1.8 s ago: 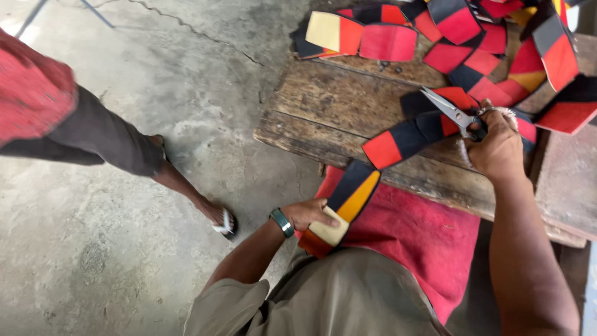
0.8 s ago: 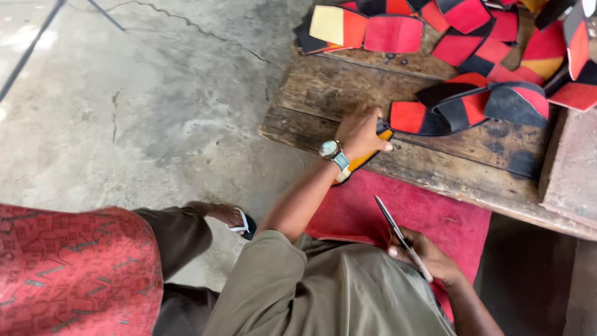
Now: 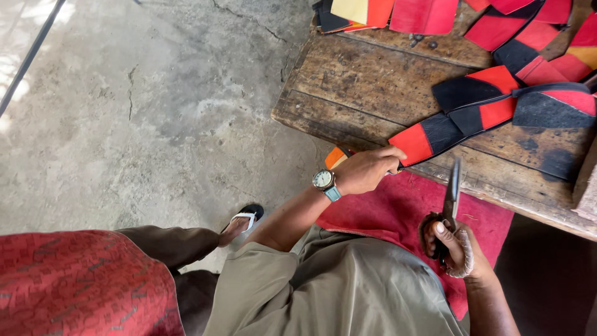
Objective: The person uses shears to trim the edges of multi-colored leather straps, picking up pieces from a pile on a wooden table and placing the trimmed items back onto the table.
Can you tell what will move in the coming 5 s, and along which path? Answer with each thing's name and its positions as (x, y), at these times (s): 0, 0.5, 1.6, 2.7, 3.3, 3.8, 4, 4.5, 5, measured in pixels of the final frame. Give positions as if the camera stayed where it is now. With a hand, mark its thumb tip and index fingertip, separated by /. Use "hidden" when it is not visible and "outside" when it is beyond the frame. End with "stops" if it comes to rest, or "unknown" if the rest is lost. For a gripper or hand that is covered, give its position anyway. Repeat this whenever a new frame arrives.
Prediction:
metal shears with wrapped handle: (450, 213) (428, 214) (421, 210) (421, 164) (418, 158) (419, 158) (415, 159) (410, 166) (420, 165)
yellow, black, cream and orange leather strap: (343, 157) (345, 185) (337, 163) (349, 164) (346, 168) stops
red and black leather strap: (451, 128) (443, 131) (437, 131) (405, 119) (404, 122) (406, 119) (403, 121) (407, 123) (408, 125)
left hand: (388, 171)/(392, 169) (376, 168)/(378, 165) (373, 174)/(375, 172) (350, 168)/(351, 165) (348, 174)/(347, 168) (349, 172)/(348, 167) (348, 174)/(348, 169) (344, 171)/(343, 169) (343, 172)/(343, 169)
right hand: (437, 224)/(433, 237) (439, 224)/(424, 245) (431, 212)/(424, 237) (440, 170)/(452, 164) (439, 155)/(441, 148) (440, 160)/(448, 153) (436, 163)/(440, 151) (426, 172)/(432, 159) (441, 169)/(450, 162)

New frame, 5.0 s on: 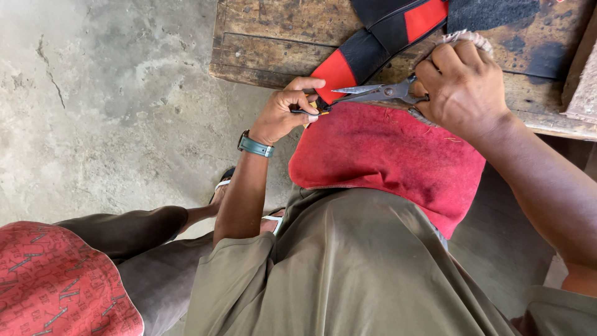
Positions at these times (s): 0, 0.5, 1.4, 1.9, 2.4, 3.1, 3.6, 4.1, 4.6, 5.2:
metal shears with wrapped handle: (396, 91) (393, 99) (388, 118) (390, 123) (407, 134) (406, 125) (410, 125) (416, 143) (412, 151) (442, 123)
yellow, black, cream and orange leather strap: (312, 111) (312, 110) (313, 117) (324, 122) (328, 148) (333, 148) (328, 147) (323, 152) (328, 119) (332, 139)
left hand: (314, 118)/(314, 115) (315, 118)/(314, 115) (317, 122)/(317, 120) (328, 127)/(325, 126) (332, 116)/(328, 104) (338, 117)/(335, 103) (337, 127)/(334, 110) (327, 136)/(322, 131) (329, 129)/(329, 130) (334, 116)/(320, 96)
right hand: (421, 91)/(429, 80) (413, 97)/(421, 85) (401, 127)/(416, 116) (400, 128)/(412, 122) (420, 142)/(430, 124) (418, 133)/(429, 119) (424, 133)/(439, 127) (421, 156)/(430, 144) (423, 168)/(430, 152) (449, 137)/(469, 119)

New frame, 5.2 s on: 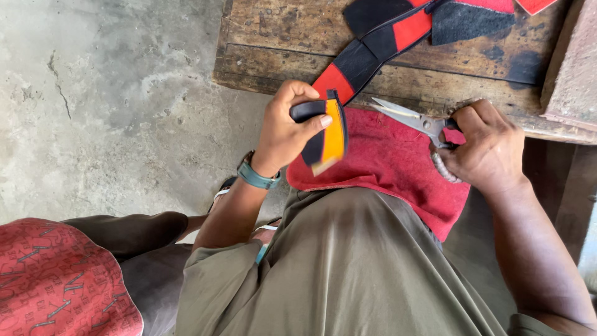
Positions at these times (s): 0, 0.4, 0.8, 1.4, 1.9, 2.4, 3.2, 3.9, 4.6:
metal shears with wrapped handle: (431, 126) (415, 124) (414, 120) (445, 112) (499, 114) (513, 92) (508, 81) (505, 94) (520, 63)
yellow, black, cream and orange leather strap: (324, 135) (329, 140) (333, 139) (339, 121) (373, 40) outside outside outside outside
red and black leather strap: (369, 52) (369, 52) (369, 52) (369, 52) (369, 52) (369, 52) (369, 52) (369, 52) (381, 103)
long chain of patchwork leather straps: (471, 19) (471, 19) (471, 19) (471, 19) (471, 19) (471, 19) (471, 19) outside outside
left hand: (327, 119)/(314, 100) (339, 118)/(331, 100) (344, 114)/(336, 97) (352, 101)/(345, 77) (336, 93)/(339, 92) outside outside (385, 33)/outside (411, 55)/outside
right hand: (438, 140)/(455, 122) (428, 136)/(441, 116) (429, 133)/(441, 114) (450, 114)/(467, 115) (490, 128)/(506, 142) (489, 107)/(499, 123) (484, 98)/(493, 111) (483, 103)/(497, 117) (444, 93)/(501, 54)

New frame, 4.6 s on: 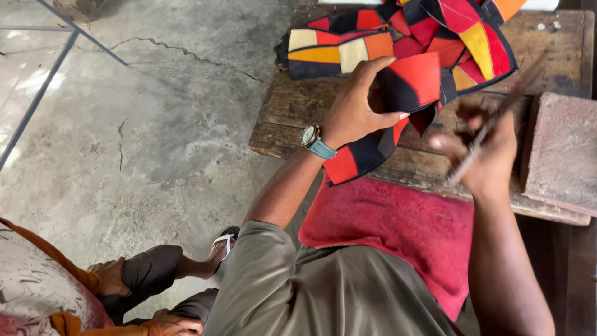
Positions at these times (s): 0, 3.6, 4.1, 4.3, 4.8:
metal shears with wrapped handle: (490, 123) outside (400, 60) (408, 104) (429, 227)
red and black leather strap: (378, 147) (349, 152) (351, 108) (364, 156) (377, 182)
long chain of patchwork leather straps: (443, 56) (421, 2) (438, 14) (421, 56) (438, 97)
left hand: (402, 114)/(390, 55) (373, 126)/(386, 108) (361, 56)/(359, 51) (381, 107)/(380, 80) (389, 169)/(361, 133)
right hand: (432, 144)/(475, 116) outside unknown

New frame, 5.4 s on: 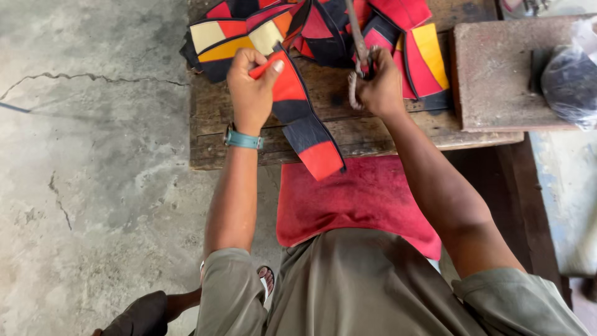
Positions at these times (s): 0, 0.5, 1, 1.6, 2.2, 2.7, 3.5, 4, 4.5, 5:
metal shears with wrapped handle: (360, 51) (397, 88) (439, 129) (379, 186) (377, 188) (373, 187) (380, 177) (381, 175) (378, 170) (394, 176)
red and black leather strap: (298, 117) (293, 85) (320, 160) (329, 151) (320, 154) (321, 154) (322, 179) (319, 176) (318, 177) (328, 181)
long chain of patchwork leather straps: (373, 42) (378, 28) (390, 71) (374, 98) (372, 99) (372, 98) (378, 96) stops
left hand: (279, 62)/(264, 65) (281, 28)/(269, 22) (326, 150)/(326, 132) (320, 160)/(325, 157) (318, 159)/(320, 158) (319, 161)/(322, 159) (331, 157)/(330, 141) (328, 157)/(327, 141) (330, 158)/(329, 141) (333, 167)/(329, 160)
right hand: (347, 74)/(365, 58) (400, 19)/(407, 14) (429, 152)/(417, 166) (385, 190)/(390, 211) (381, 191)/(389, 212) (383, 187)/(385, 210) (378, 183)/(393, 170) (377, 182)/(392, 170) (384, 181)/(393, 163) (401, 186)/(407, 172)

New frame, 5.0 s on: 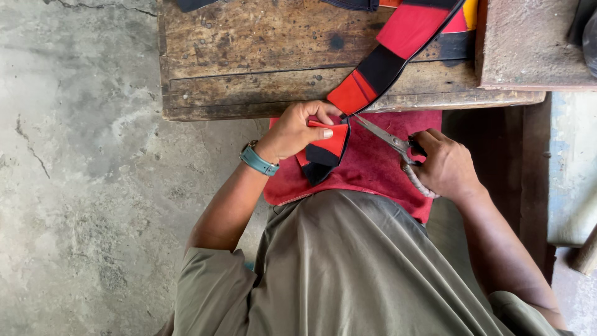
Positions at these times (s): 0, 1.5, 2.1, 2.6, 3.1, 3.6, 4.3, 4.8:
metal shears with wrapped handle: (400, 147) (420, 134) (420, 148) (415, 155) (411, 152) (410, 150) (404, 155) (420, 150)
red and black leather strap: (324, 149) (329, 142) (336, 147) (340, 138) (337, 138) (337, 133) (333, 131) (338, 128)
long chain of patchwork leather straps: (397, 49) (409, 52) (411, 52) (405, 55) (406, 54) (403, 54) (418, 42) (418, 42)
left hand: (331, 134)/(327, 126) (333, 124)/(332, 112) (341, 137)/(338, 130) (342, 138)/(340, 134) (340, 142)/(336, 138) (339, 138)/(336, 136) (329, 140)/(328, 139) (328, 135)/(327, 134)
right hand: (407, 159)/(416, 142) (425, 138)/(440, 128) (426, 153)/(435, 138) (414, 169)/(425, 154) (411, 167)/(424, 153) (410, 164)/(421, 147) (410, 167)/(417, 149) (422, 157)/(430, 145)

